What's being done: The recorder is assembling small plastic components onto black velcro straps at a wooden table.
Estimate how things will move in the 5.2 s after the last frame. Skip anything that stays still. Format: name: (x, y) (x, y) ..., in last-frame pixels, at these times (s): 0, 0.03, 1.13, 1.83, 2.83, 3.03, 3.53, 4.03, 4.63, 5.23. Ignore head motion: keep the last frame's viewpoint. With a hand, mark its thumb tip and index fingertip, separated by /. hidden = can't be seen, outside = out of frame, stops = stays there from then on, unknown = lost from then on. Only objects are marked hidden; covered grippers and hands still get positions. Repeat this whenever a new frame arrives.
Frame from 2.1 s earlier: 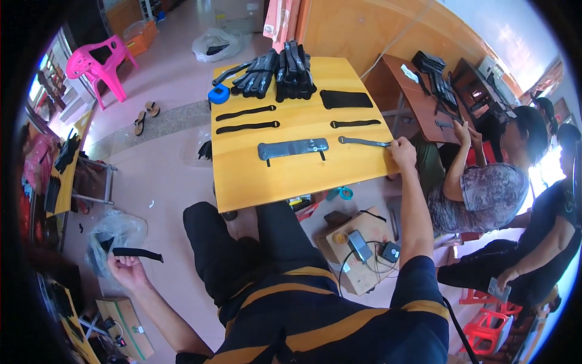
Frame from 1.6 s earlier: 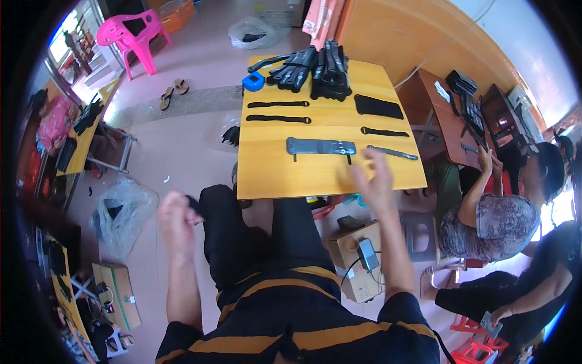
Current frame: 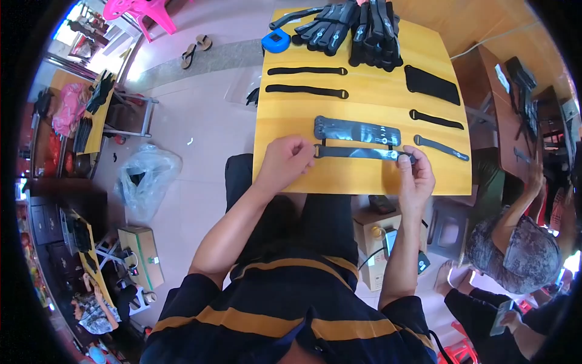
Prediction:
black velcro strap with buckle: (363, 153) (362, 150) (357, 131) (355, 133) (360, 133) (359, 134) (359, 132) (361, 133) (362, 145) (362, 145)
left hand: (313, 149)/(312, 157) (314, 146)/(313, 154) (314, 139)/(308, 145) (316, 138)/(311, 143) (316, 139)/(310, 144) (314, 138)/(307, 145) (313, 138)/(307, 145) (313, 139)/(307, 145) (313, 137)/(307, 141) (316, 132)/(309, 137)
right hand: (403, 156)/(402, 150) (404, 154)/(403, 148) (398, 152)/(400, 146) (399, 152)/(400, 146) (396, 150)/(398, 145) (396, 151)/(400, 145) (396, 150)/(399, 147) (398, 149)/(400, 149) (305, 171)/(326, 131) (360, 163)/(394, 142)

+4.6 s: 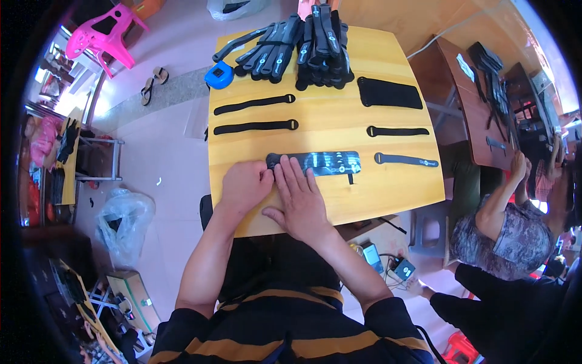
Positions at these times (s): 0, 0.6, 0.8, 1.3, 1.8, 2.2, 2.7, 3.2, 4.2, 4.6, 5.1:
black velcro strap with buckle: (256, 126) (256, 126) (256, 126) (256, 126) (256, 126) (250, 123) (248, 103) (304, 199) (315, 189) (313, 175) (312, 174)
left hand: (268, 173)/(263, 177) (271, 167)/(265, 172) (270, 166)/(266, 169) (276, 164)/(272, 167) (275, 162)/(271, 164) (265, 161)/(260, 168) (264, 161)/(261, 162) (279, 202)/(284, 205) (269, 189)/(270, 183) (267, 176)/(267, 174) (268, 180)/(267, 176)
right hand: (264, 210)/(279, 166) (320, 191)/(354, 162) (321, 187)/(358, 162) (278, 191)/(293, 149) (322, 165)/(349, 135) (268, 125)/(268, 112) (269, 110)/(273, 110) (320, 182)/(317, 169) (345, 185)/(343, 180) (345, 172)/(345, 167) (346, 174)/(346, 169)

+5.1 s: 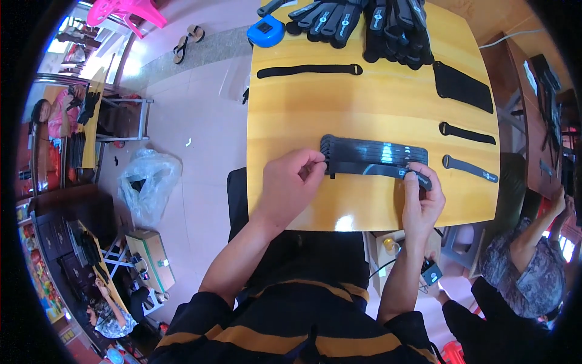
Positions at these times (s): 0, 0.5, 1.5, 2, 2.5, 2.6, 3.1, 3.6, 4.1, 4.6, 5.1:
left hand: (321, 165)/(320, 160) (321, 165)/(320, 160) (322, 165)/(320, 162) (322, 165)/(320, 163) (322, 163)/(319, 163) (322, 163)/(320, 163) (324, 163)/(319, 163) (324, 164)/(319, 164) (323, 163)/(317, 163) (321, 156)/(315, 157) (323, 147)/(317, 146)
right hand: (410, 173)/(412, 167) (410, 174)/(411, 167) (410, 174)/(411, 168) (409, 174)/(410, 168) (409, 174)/(410, 168) (410, 174)/(411, 168) (409, 174)/(411, 168) (415, 176)/(419, 169) (396, 180)/(415, 155) (343, 198)/(373, 158) (380, 186)/(423, 158)

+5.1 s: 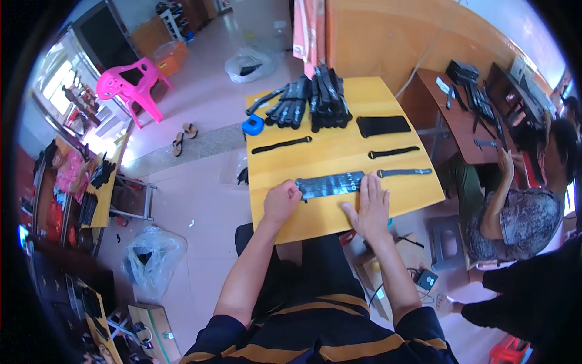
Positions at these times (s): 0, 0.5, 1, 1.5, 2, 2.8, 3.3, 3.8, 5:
black velcro strap with buckle: (281, 144) (281, 144) (281, 144) (281, 144) (281, 144) (280, 143) (299, 159) (323, 196) (341, 203)
left hand: (300, 193)/(295, 194) (301, 188)/(297, 190) (296, 184)/(297, 186) (293, 184)/(295, 183) (294, 185)/(296, 184) (296, 191)/(299, 188) (296, 191)/(291, 180) (309, 223)/(314, 220) (306, 215)/(307, 214)
right hand: (342, 206)/(365, 179) (297, 219)/(305, 184) (293, 220)/(302, 184) (316, 199)/(330, 169) (354, 186)/(378, 166) (291, 143)/(291, 141) (305, 147)/(304, 146) (327, 193)/(327, 194) (364, 196)/(364, 194)

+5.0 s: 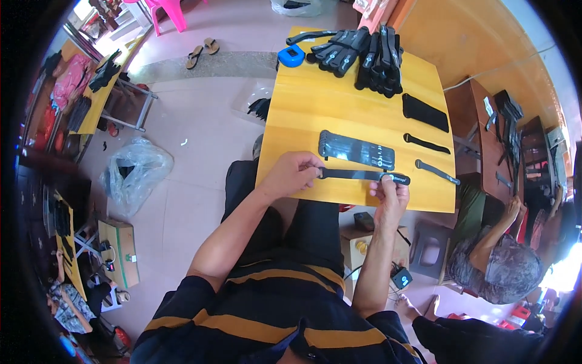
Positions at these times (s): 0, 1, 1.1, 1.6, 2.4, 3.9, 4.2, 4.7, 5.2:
black velcro strap with buckle: (364, 175) (360, 161) stops
left hand: (319, 173)/(320, 171) (317, 157)/(315, 155) (315, 157)/(314, 154) (315, 158)/(313, 155) (316, 156)/(314, 155) (315, 158)/(313, 156) (315, 156)/(313, 155) stops
right hand: (387, 175)/(388, 173) (384, 170)/(387, 167) (383, 170)/(385, 167) (381, 170)/(384, 168) (382, 171)/(384, 169) (384, 169)/(387, 168) (385, 170)/(389, 169) (384, 169)/(389, 170) (341, 174)/(354, 155)

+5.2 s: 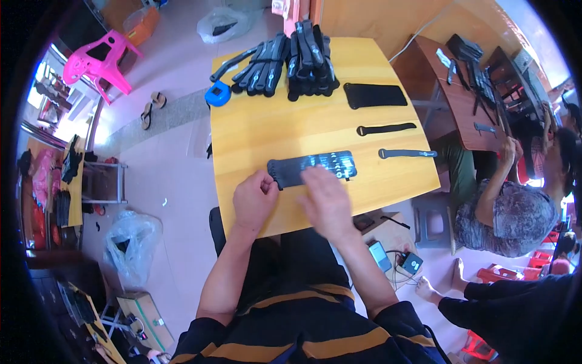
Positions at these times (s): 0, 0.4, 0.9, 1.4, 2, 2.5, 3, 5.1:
black velcro strap with buckle: (407, 153) (407, 153) (407, 153) (407, 153) (410, 153) (404, 169) (303, 252) (319, 186)
left hand: (273, 184)/(269, 184) (274, 179)/(269, 179) (272, 174)/(268, 175) (272, 174)/(267, 174) (267, 171)/(265, 175) (270, 179)/(269, 177) (296, 251)/(299, 245) (275, 193)/(274, 193)
right hand: (303, 197)/(308, 175) (282, 209)/(294, 169) (317, 190)/(342, 157) (300, 205)/(318, 168) (382, 152)/(390, 138) (378, 164)/(382, 164) (303, 249)/(304, 249) (357, 179)/(357, 177)

